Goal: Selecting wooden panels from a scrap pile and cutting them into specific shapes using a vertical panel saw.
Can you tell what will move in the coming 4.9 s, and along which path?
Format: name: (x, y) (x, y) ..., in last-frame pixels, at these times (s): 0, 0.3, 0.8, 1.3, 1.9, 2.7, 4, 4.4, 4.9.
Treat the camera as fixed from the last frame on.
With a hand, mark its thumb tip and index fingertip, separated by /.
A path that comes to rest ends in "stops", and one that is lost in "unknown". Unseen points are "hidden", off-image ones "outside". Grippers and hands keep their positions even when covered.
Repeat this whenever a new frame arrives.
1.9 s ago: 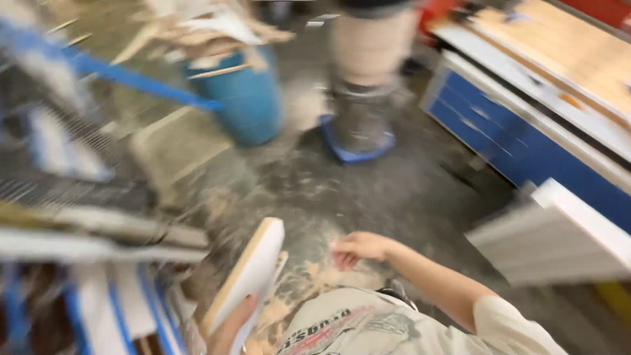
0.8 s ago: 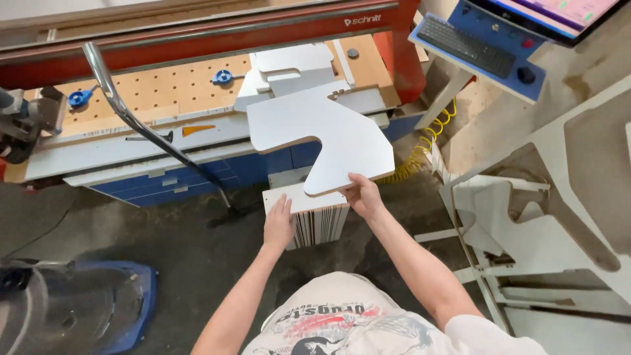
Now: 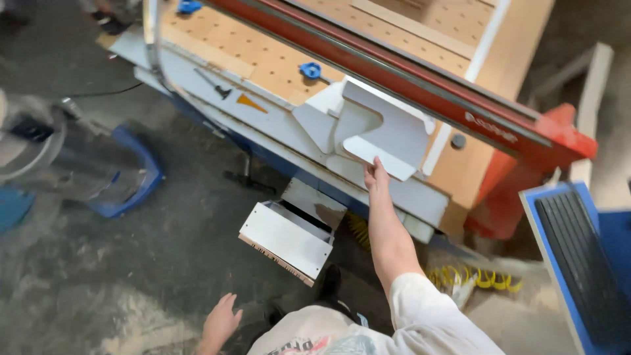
left hand: (241, 307)/(234, 293) (232, 333)/(223, 325) outside outside outside outside outside outside outside
right hand: (377, 156)/(379, 156) (369, 162)/(361, 164) (201, 314)/(209, 318) outside outside outside outside outside outside

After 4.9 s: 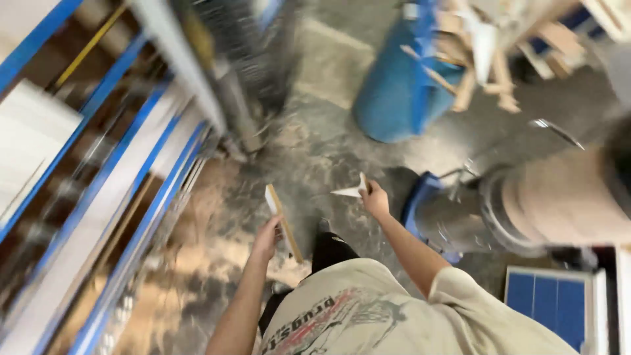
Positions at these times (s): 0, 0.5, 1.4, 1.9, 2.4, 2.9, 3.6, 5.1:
rectangular white offcut strip: (283, 223) (370, 163) (381, 98) (395, 82) (402, 77) (441, 60) (499, 13) hidden
small pointed white offcut: (353, 189) (455, 116) (549, 13) (541, 40) (529, 39) (512, 52) (575, 0) hidden
left hand: (283, 216)/(281, 221) (375, 155)/(367, 161) (381, 90)/(380, 98) (396, 72)/(394, 81) (405, 66)/(402, 75) (445, 48)/(441, 55) (504, 2)/(491, 10) (418, 122)/(416, 125)
right hand: (362, 189)/(367, 182) (455, 127)/(457, 123) (545, 31)/(547, 27) (536, 46)/(538, 51) (526, 42)/(522, 55) (511, 55)/(507, 64) (554, 28)/(535, 22) outside

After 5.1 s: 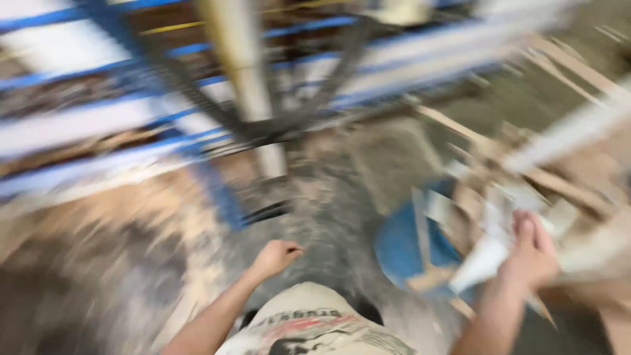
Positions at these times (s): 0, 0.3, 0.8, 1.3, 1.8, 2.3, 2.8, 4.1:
left hand: (300, 254)/(301, 257) (192, 284)/(187, 293) outside outside outside outside unknown
right hand: (523, 231)/(529, 232) (240, 286)/(248, 288) outside outside outside outside unknown

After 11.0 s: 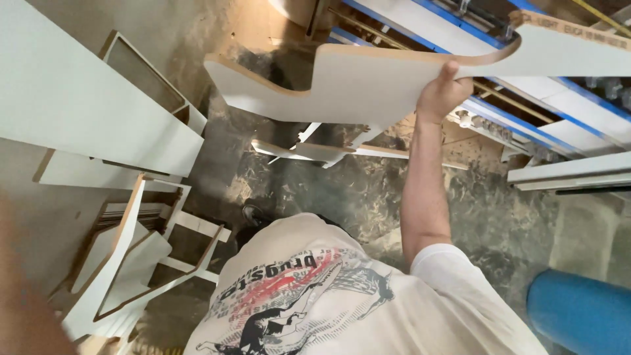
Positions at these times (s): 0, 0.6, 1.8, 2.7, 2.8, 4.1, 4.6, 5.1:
large white scrap sheet with cut-outs: (365, 89) (492, 173) (488, 239) (545, 267) (547, 268) outside outside outside
branching white scrap piece: (320, 152) (423, 189) (419, 210) (317, 169) (317, 169) (317, 169) hidden hidden
left hand: (35, 145)/(51, 194) (401, 94)/(377, 95) (456, 142)/(437, 138) (484, 168)/(458, 143) (486, 163)/(460, 144) outside unknown
right hand: (453, 67)/(441, 87) (593, 207)/(577, 189) (561, 312)/(549, 297) outside/(615, 326) outside/(622, 330) (629, 221)/(615, 219) outside outside

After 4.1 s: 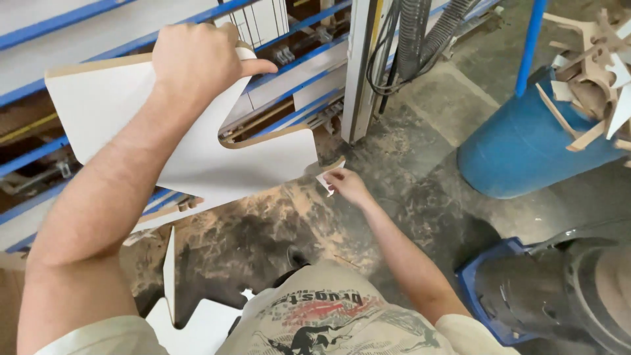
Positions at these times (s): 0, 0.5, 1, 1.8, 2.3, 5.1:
large white scrap sheet with cut-outs: (192, 158) (198, 9) outside outside outside outside
right hand: (326, 175)/(325, 178) (324, 79)/(331, 78) (310, 50)/(313, 51) (291, 33)/(293, 44) (297, 48)/(293, 54) outside

